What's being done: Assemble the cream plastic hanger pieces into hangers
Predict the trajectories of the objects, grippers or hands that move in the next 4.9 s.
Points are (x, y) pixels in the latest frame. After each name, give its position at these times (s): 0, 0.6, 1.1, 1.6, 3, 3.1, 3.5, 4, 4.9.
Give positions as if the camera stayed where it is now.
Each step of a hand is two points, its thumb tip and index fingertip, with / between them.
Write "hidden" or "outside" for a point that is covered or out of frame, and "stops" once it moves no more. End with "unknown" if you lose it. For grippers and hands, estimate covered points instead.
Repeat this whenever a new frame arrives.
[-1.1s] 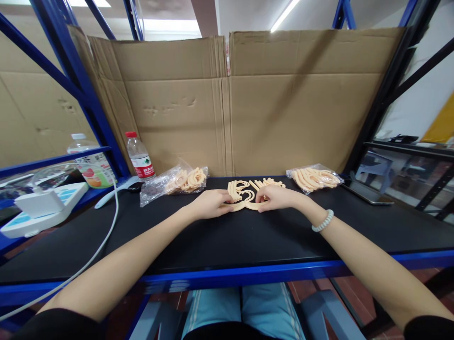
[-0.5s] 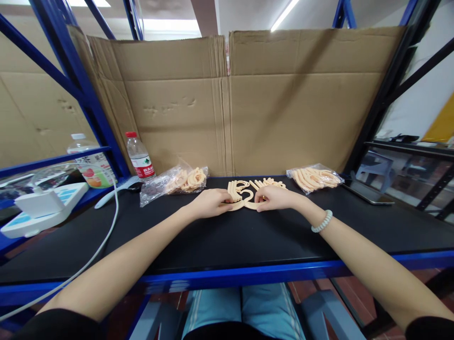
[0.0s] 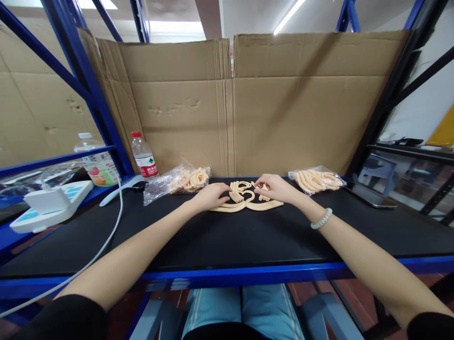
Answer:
cream hanger arm piece: (233, 193) (233, 194) (233, 193) (232, 193) (228, 172) (227, 170) (220, 170) (218, 176) (226, 182)
cream hanger hook piece: (245, 188) hidden hidden (240, 185) (245, 181) (245, 182) (247, 177) (251, 171) (255, 177)
left hand: (229, 198)/(233, 192) (231, 197)/(234, 195) (229, 195)/(232, 195) (226, 195)/(234, 197) (235, 178)/(234, 173) (236, 177)/(233, 172) (230, 171)/(228, 174) (236, 181)/(226, 182) (251, 198)/(245, 193)
right hand: (254, 190)/(255, 189) (239, 189)/(234, 185) (240, 189)/(236, 191) (241, 185)/(237, 187) (253, 189)/(252, 181) (251, 190)/(249, 185) (251, 190)/(253, 189) (245, 191)/(245, 186) (248, 197)/(248, 194)

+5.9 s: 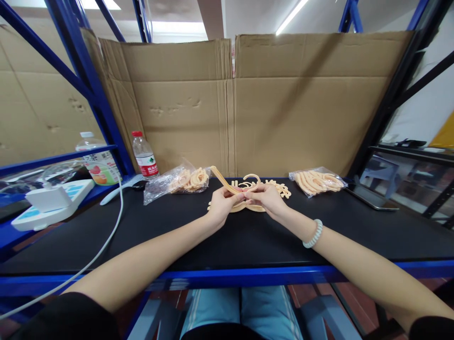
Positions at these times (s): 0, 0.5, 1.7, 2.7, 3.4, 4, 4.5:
cream hanger hook piece: (252, 178) (240, 178) (236, 172) stops
cream hanger arm piece: hidden hidden (255, 191) (258, 181) (250, 187) (258, 177) (252, 174)
left hand: (247, 195)/(241, 191) (248, 194)/(246, 194) (243, 187)/(241, 188) (244, 186)/(242, 187) (247, 190)/(242, 190) stops
right hand: (243, 194)/(245, 193) (246, 187)/(246, 191) (258, 199)/(247, 190) (259, 172)/(259, 171) (249, 187)/(249, 179) (245, 191)/(247, 188) (245, 189)/(245, 184)

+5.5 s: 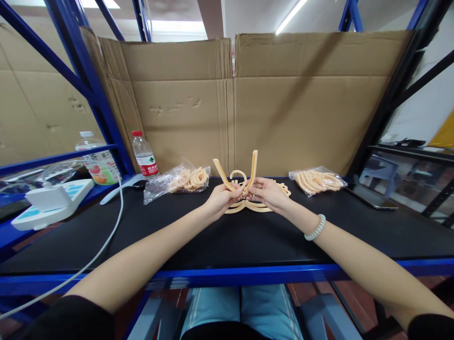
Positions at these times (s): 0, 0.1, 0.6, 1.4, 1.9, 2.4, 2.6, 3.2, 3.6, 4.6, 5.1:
cream hanger arm piece: (223, 177) (223, 177) (220, 180) (219, 177) (215, 179) (216, 178) (213, 175) (218, 179) (232, 213) (237, 217) (238, 215)
cream hanger hook piece: (240, 174) (239, 175) (235, 178) (235, 171) (228, 172) (229, 173) (226, 171) (235, 177) (242, 172) (244, 196) (242, 197)
cream hanger arm piece: (253, 171) (253, 172) (247, 177) (263, 179) (260, 178) (254, 179) (251, 175) (251, 191) (256, 199) (250, 215) (250, 214)
left hand: (245, 193)/(240, 190) (244, 193)/(239, 191) (242, 196)/(237, 194) (240, 186)/(234, 188) (241, 187)/(227, 185) (238, 190)/(229, 187) (237, 188)/(228, 185) (237, 184)/(233, 184) (232, 177)/(228, 178) (232, 221)/(234, 218) (239, 218)/(238, 206)
right hand: (246, 189)/(246, 184) (245, 190)/(246, 186) (241, 196)/(242, 191) (246, 189)/(250, 186) (251, 182)/(254, 179) (256, 176)/(260, 169) (258, 176)/(262, 161) (247, 192)/(245, 190) (250, 192)/(249, 189) (250, 218)/(250, 218) (250, 219)/(247, 209)

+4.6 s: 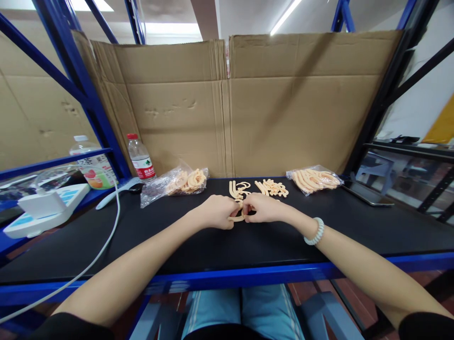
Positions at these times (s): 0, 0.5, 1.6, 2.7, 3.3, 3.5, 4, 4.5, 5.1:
cream hanger arm piece: (236, 218) (236, 217) (229, 216) (221, 223) stops
cream hanger arm piece: (248, 215) (248, 215) (247, 213) (259, 216) stops
cream hanger arm piece: (231, 188) (231, 188) (231, 188) (231, 188) (230, 189) (230, 189) (224, 188) (221, 190) (221, 182)
cream hanger hook piece: (244, 184) (244, 184) (244, 184) hidden (241, 186) (241, 181) (244, 175) (241, 181) (249, 170)
left hand: (230, 222)/(232, 219) (237, 219)/(236, 207) (233, 216)/(228, 210) (227, 197)/(233, 192) (229, 196)/(233, 194) (230, 195)/(234, 194) (229, 195)/(228, 197) (215, 193)/(219, 190) (224, 188)/(229, 184)
right hand: (248, 219)/(248, 219) (248, 220)/(245, 209) (250, 218)/(248, 211) (239, 191)/(234, 194) (242, 189)/(238, 192) (241, 182)/(237, 183) (247, 176)/(243, 175) (245, 182)/(246, 181) (246, 184)/(249, 180)

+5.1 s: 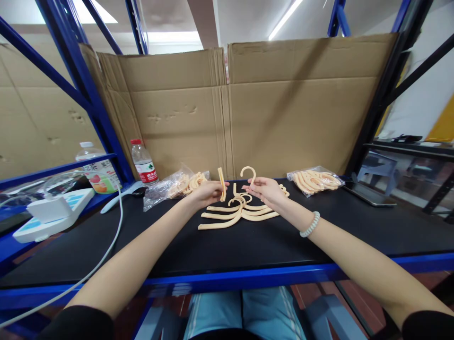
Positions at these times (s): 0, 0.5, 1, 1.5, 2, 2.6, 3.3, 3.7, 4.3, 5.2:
cream hanger hook piece: (250, 172) (255, 173) (251, 174) (249, 175) (249, 176) (248, 176) (245, 177) (247, 177) (243, 179) (232, 178)
left hand: (226, 191)/(230, 187) (239, 185)/(236, 187) (246, 194)/(239, 190) (237, 192)/(234, 190) (235, 193)/(234, 190) (236, 194)/(235, 190) (236, 194)/(234, 190) (237, 191)/(234, 190) (244, 191)/(239, 192) (241, 191)/(239, 191)
right hand: (247, 186)/(250, 182) (244, 185)/(246, 187) (242, 192)/(243, 190) (242, 192)/(242, 192) (244, 194)/(242, 193) (242, 195)/(244, 194) (240, 197)/(243, 196) (240, 195)/(242, 193) (239, 195)/(243, 193) (260, 199)/(252, 198)

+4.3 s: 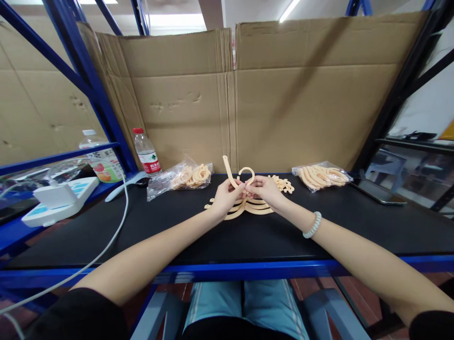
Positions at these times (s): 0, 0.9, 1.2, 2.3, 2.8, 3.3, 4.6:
cream hanger arm piece: (230, 174) (224, 174) (224, 174) (223, 172) (221, 171) (214, 176) (216, 179)
cream hanger hook piece: (248, 172) (236, 170) (236, 170) (235, 168) (235, 167) (234, 165) (237, 168)
cream hanger arm piece: hidden (261, 181) (261, 182) (250, 179) (249, 183) (249, 183) (250, 169)
right hand: (243, 188)/(246, 186) (263, 193)/(255, 191) (264, 193)/(255, 193) (251, 175)/(244, 173) (248, 179)/(247, 174) (250, 185)/(248, 180) (247, 186)/(245, 184)

